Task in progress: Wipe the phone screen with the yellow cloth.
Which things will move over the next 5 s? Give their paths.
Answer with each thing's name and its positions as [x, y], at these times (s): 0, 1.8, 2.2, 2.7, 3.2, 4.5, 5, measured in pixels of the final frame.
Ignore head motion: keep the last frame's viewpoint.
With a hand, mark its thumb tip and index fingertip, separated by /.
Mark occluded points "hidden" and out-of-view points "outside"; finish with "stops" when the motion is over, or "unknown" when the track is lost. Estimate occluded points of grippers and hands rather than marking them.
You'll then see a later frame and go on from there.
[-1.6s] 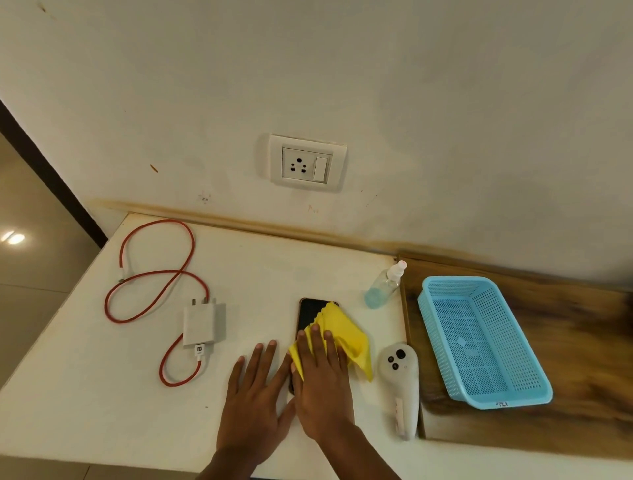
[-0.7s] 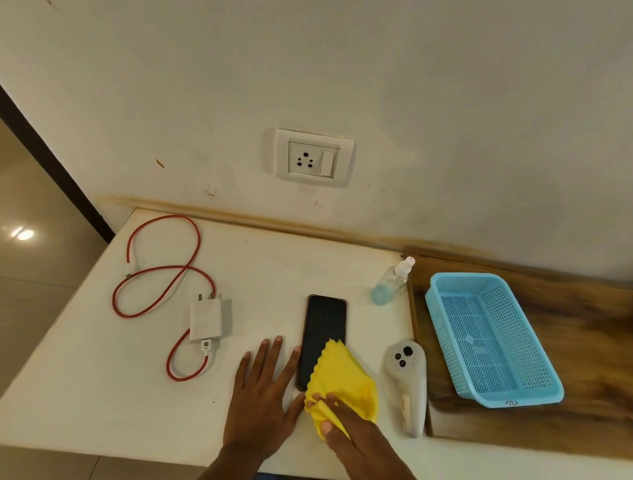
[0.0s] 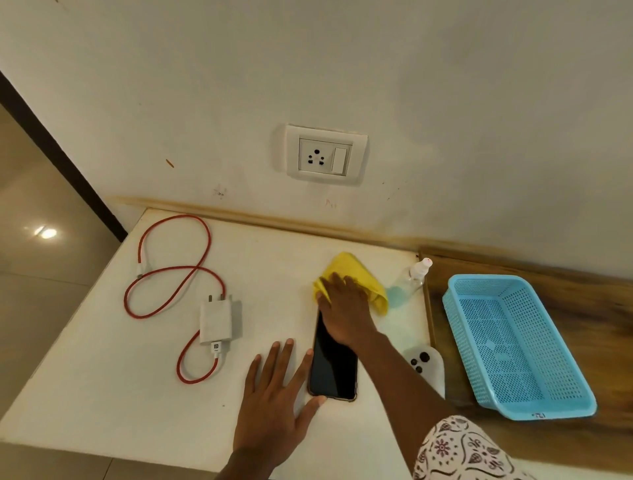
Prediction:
yellow cloth: [350, 278] outside outside [555, 385] [536, 386] [540, 410] [550, 437]
left hand: [321, 395]/[306, 352] [318, 391]/[303, 345] [302, 444]/[293, 375] [294, 448]/[289, 398] [294, 446]/[288, 400] [293, 445]/[284, 404] [293, 450]/[287, 391]
right hand: [321, 288]/[323, 277] [580, 445]/[558, 442] outside [569, 446]/[541, 408] [576, 429]/[551, 383] [569, 465]/[566, 381] unknown

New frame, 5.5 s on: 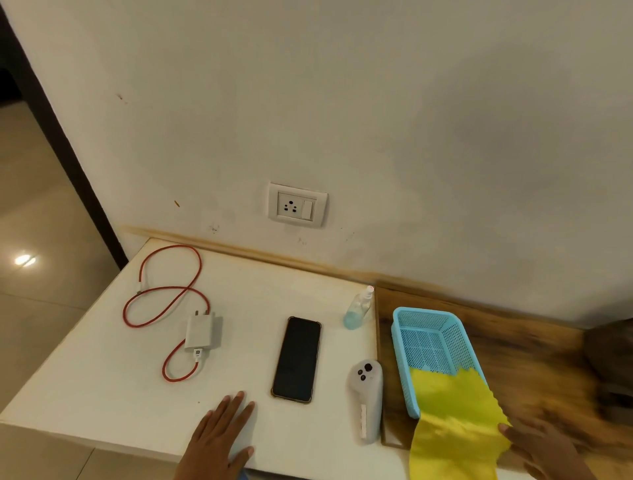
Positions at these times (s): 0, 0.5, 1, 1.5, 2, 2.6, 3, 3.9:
yellow cloth: [457, 424] [485, 432] [478, 376] [474, 414] [483, 434] [450, 447] [476, 410] [436, 368]
blue plastic basket: [439, 359] [439, 359] [433, 336] [443, 352] [443, 359] stops
right hand: [496, 425]/[500, 401] [487, 429]/[489, 412] [495, 358]/[484, 344] [492, 427]/[498, 410] [500, 421]/[496, 398] [358, 450]/[359, 456] [517, 361]/[525, 361] [466, 385]/[472, 389]

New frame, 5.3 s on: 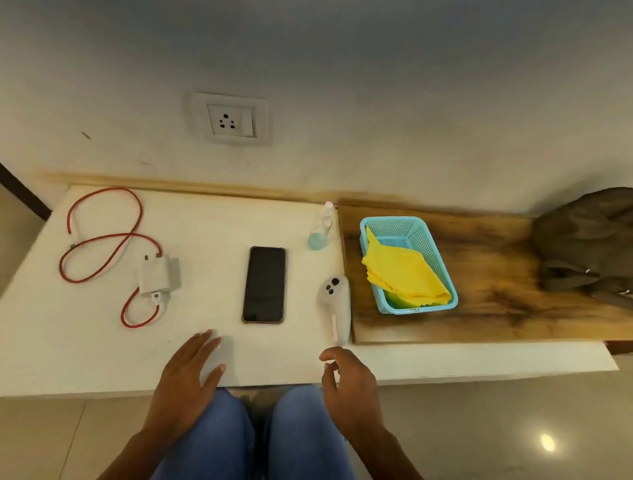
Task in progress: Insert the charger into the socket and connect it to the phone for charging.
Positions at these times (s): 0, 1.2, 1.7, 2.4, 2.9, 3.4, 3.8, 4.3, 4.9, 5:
white charger adapter: [154, 275] hidden hidden hidden [228, 145] [225, 137] stops
red charging cable: [117, 246] hidden hidden hidden [170, 243] [164, 229] [157, 225] [157, 253] [166, 245] [169, 232]

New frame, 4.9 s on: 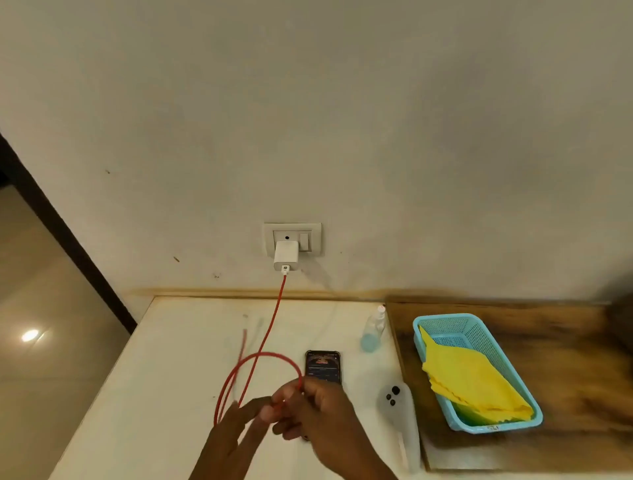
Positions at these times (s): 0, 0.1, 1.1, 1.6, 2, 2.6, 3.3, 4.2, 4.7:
red charging cable: [249, 366] [254, 356] [245, 310] [228, 390] [185, 379] [180, 381] [185, 379] stops
left hand: [283, 420]/[286, 389] [289, 442]/[274, 387] [268, 309]/[281, 314] [249, 419]/[267, 430] [264, 453]/[213, 445] [309, 414]/[297, 385] [306, 364]/[314, 344] stops
right hand: [285, 383]/[275, 398] [300, 357]/[288, 375] [280, 399]/[287, 367] [347, 412]/[334, 411] [343, 453]/[349, 450] [324, 450]/[324, 455] outside/[308, 472] outside/[311, 460] outside/[315, 460]

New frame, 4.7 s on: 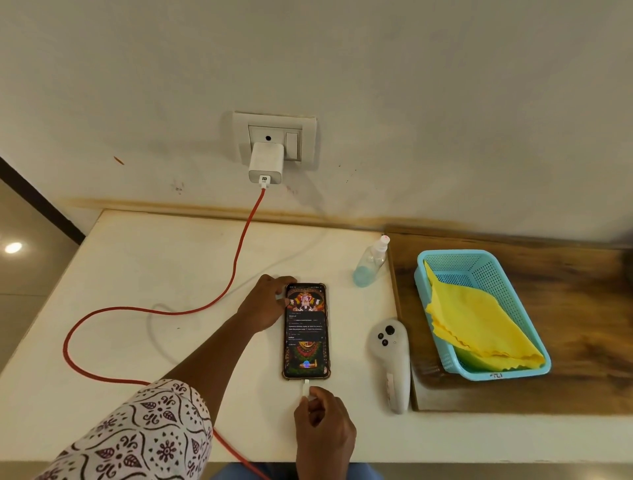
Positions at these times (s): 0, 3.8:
left hand: [286, 296]/[294, 276] [306, 433]/[289, 406]
right hand: [280, 415]/[293, 397] [339, 408]/[346, 396]

